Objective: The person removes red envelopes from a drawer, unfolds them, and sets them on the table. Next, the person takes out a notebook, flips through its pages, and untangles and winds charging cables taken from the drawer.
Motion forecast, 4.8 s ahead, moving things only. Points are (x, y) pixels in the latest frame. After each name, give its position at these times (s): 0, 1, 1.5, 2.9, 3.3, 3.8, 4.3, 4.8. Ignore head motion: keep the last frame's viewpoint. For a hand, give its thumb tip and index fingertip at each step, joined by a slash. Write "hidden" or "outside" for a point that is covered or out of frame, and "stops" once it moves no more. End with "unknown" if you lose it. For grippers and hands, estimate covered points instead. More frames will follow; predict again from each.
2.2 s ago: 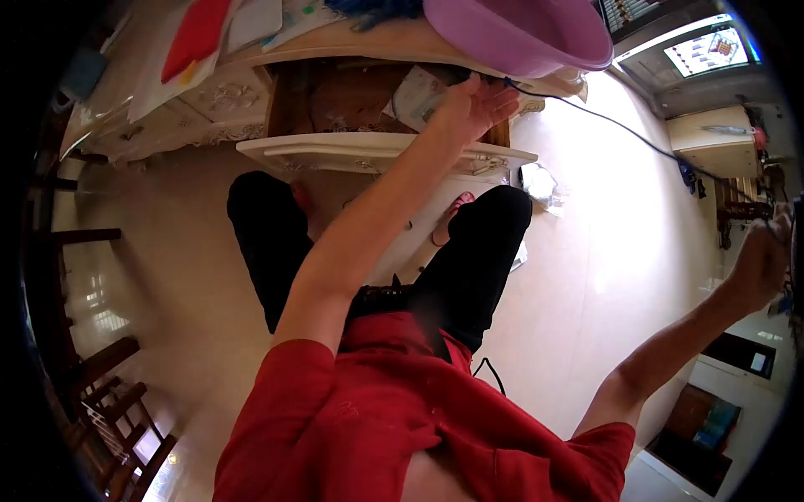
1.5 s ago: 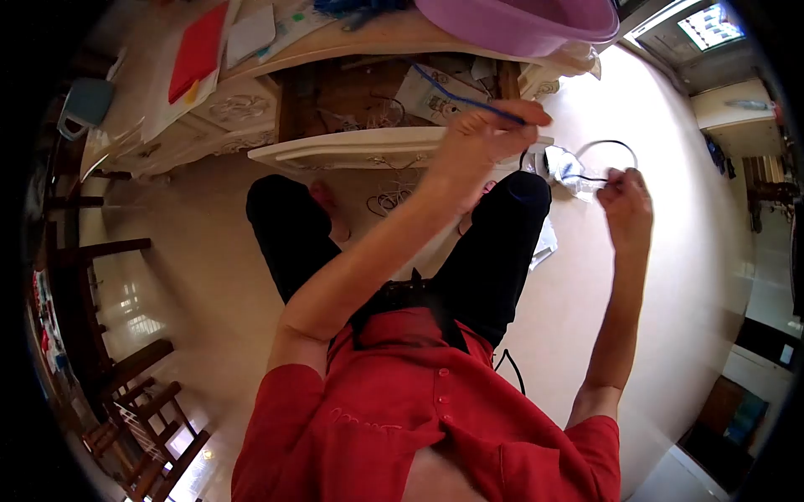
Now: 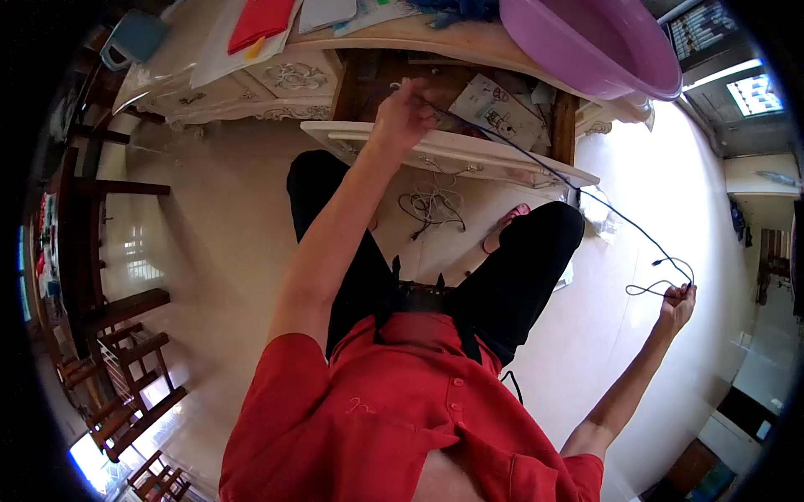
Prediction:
blue charging cable: (565, 182) (614, 205) (629, 257) (427, 207) (459, 205) (496, 213) (527, 241) (482, 215)
left hand: (404, 83)/(422, 87) (397, 80)/(405, 90) (398, 68)/(383, 78) (414, 144)/(422, 129) (330, 157)/(339, 115) (395, 129)/(409, 114) (459, 177)/(465, 161) (480, 223)/(482, 203)
right hand: (694, 286)/(690, 287) (721, 328)/(716, 329) (744, 347)/(745, 343) (414, 232)/(411, 229) (491, 215)/(477, 189) (636, 203)/(642, 217) (611, 389)/(626, 364) (496, 225)/(497, 220)

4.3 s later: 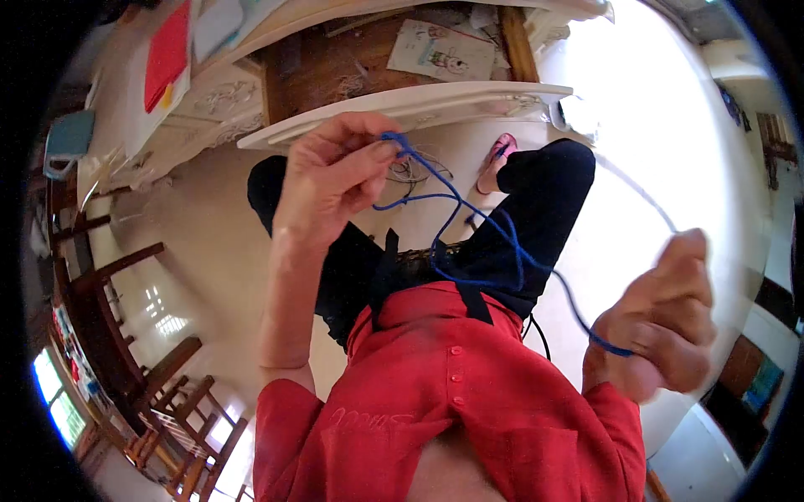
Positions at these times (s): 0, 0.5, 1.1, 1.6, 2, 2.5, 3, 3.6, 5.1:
blue charging cable: (471, 207) (436, 173) (514, 181) (491, 176) (473, 155) (461, 143) (464, 142) (451, 158) (455, 259)
left hand: (383, 146)/(386, 125) (436, 184)/(431, 161) (504, 189)/(506, 180) (482, 176)/(483, 164) (469, 171)/(465, 165) (448, 158)/(443, 151) (456, 146)/(452, 143) (409, 151)/(409, 143) (473, 166)/(471, 154)
right hand: (610, 404)/(641, 343) (458, 179)/(457, 173) (526, 180)/(528, 179) (508, 174)/(502, 162) (501, 140)/(484, 138) (488, 139)/(487, 133) (474, 154)/(475, 142) (558, 171)/(532, 196) (488, 187)/(483, 171)

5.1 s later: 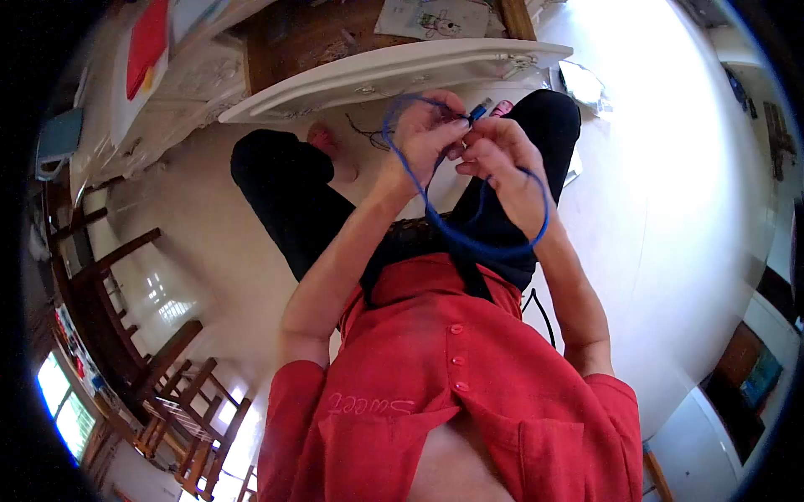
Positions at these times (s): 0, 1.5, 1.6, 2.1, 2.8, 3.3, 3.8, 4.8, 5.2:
blue charging cable: (446, 226) (490, 212) (482, 199) (409, 70) (303, 132) (274, 111) (369, 154) (406, 154) (406, 160)
left hand: (464, 124)/(462, 112) (481, 113)/(484, 109) (471, 111)/(476, 106) (316, 96)/(322, 77) (145, 137)/(151, 129) (82, 208)/(87, 202) (423, 150)/(425, 141) (368, 173)/(368, 175) (376, 176)/(377, 176)
right hand: (480, 146)/(475, 129) (493, 162)/(493, 137) (493, 152)/(494, 135) (524, 108)/(518, 99) (421, 125)/(416, 133) (450, 115)/(446, 128) (421, 152)/(415, 175) (505, 132)/(494, 117) (497, 112)/(489, 102)

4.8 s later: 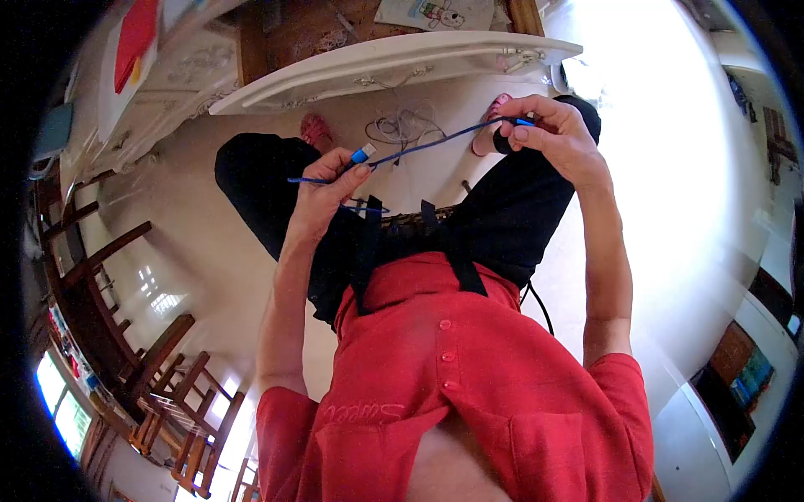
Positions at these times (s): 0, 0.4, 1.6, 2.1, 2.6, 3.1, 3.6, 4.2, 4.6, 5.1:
blue charging cable: (408, 151) (408, 157) (338, 156) (354, 147) (354, 146) (374, 117) (377, 156) (374, 164) (398, 158) (281, 135)
black charging cable: (404, 138) (404, 138) (404, 138) (398, 142) (392, 146) (442, 106) (467, 116) (494, 113) (459, 141) (412, 82)
left hand: (367, 169)/(366, 171) (374, 172)/(376, 171) (343, 126)/(340, 131) (364, 124)/(362, 128) (358, 127)/(355, 131) (423, 119)/(434, 113) (386, 100)/(395, 115) (401, 123)/(411, 106) (413, 82)/(416, 82) (236, 73)/(252, 71)
right hand: (513, 131)/(501, 115) (507, 111)/(498, 100) (429, 147)/(432, 143) (439, 136)/(436, 130) (401, 132)/(393, 132) (475, 119)/(459, 111) (542, 186)/(505, 123) (537, 93)/(522, 98) (428, 111)/(425, 123) (547, 122)/(533, 123)

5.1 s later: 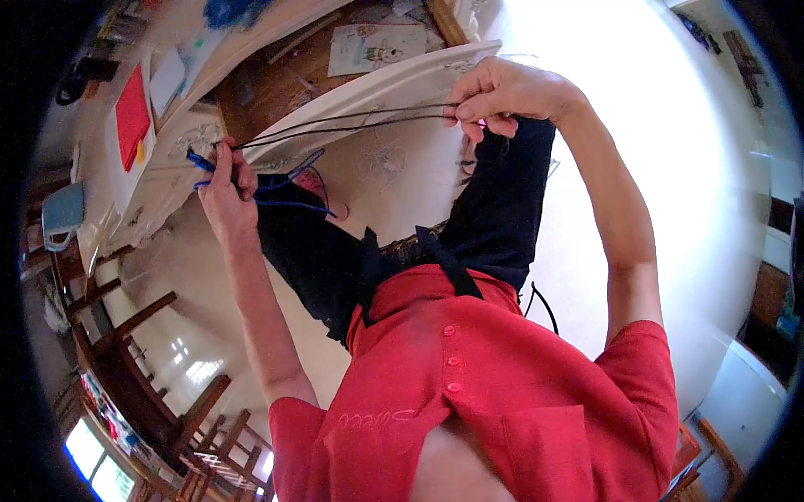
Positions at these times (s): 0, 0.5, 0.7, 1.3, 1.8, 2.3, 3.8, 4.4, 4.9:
blue charging cable: (264, 188) (241, 175) (242, 178) (323, 177) (417, 164) (408, 167) (391, 162) (348, 155) (300, 183)
black charging cable: (352, 122) (383, 105) (376, 93) (421, 110) (483, 146) (462, 134) (469, 118) (418, 127) (340, 177)
left hand: (220, 146)/(231, 142) (153, 156)/(165, 146) (166, 159)/(177, 151) (286, 123)/(289, 133) (445, 164)/(444, 177) (443, 170)/(449, 176) (416, 150)/(428, 160) (229, 104)/(257, 120) (186, 73)/(249, 104)
right hand: (461, 116)/(455, 122) (521, 126)/(529, 131) (521, 107)/(527, 119) (525, 109)/(518, 119) (482, 123)/(471, 136) (458, 141)/(450, 146) (475, 142)/(469, 148) (516, 105)/(513, 103) (415, 128)/(393, 98)

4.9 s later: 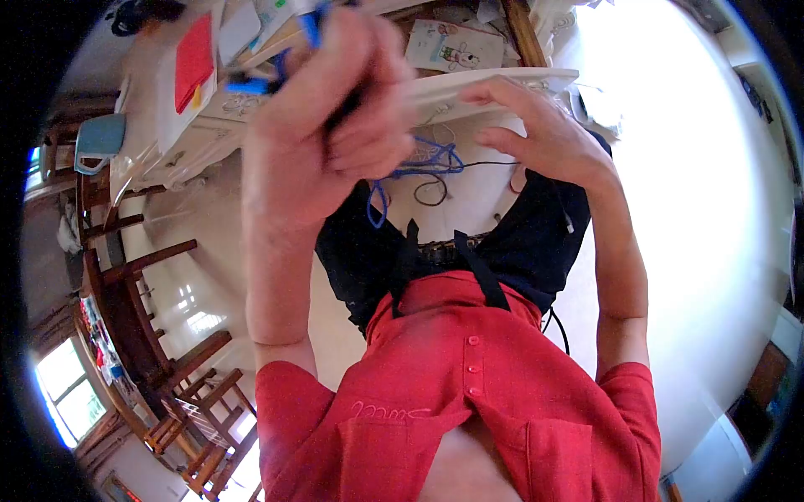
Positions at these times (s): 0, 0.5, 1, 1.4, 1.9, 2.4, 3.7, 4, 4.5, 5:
blue charging cable: (408, 163) (389, 148) (450, 157) (425, 163) (431, 200) stops
black charging cable: (459, 169) (453, 117) (562, 77) (570, 71) (471, 145) (427, 97) (468, 160) (457, 157) (432, 142) (444, 147)
left hand: (330, 23)/(387, 76) (377, 25)/(425, 33) (421, 131)/(438, 137) (438, 167)/(432, 177) (465, 138)/(448, 126) (350, 113)/(360, 124) (446, 172)/(444, 181) (416, 159)/(425, 174) (386, 116)/(408, 119) (402, 122)/(417, 116)
right hand: (490, 138)/(475, 105) (450, 131)/(433, 130) (564, 83)/(544, 75) (570, 70)/(552, 56) (466, 136)/(457, 134) (540, 97)/(529, 115) (492, 168)/(469, 129) (509, 162)/(496, 144) (472, 193)/(453, 168) (494, 170)/(486, 152)

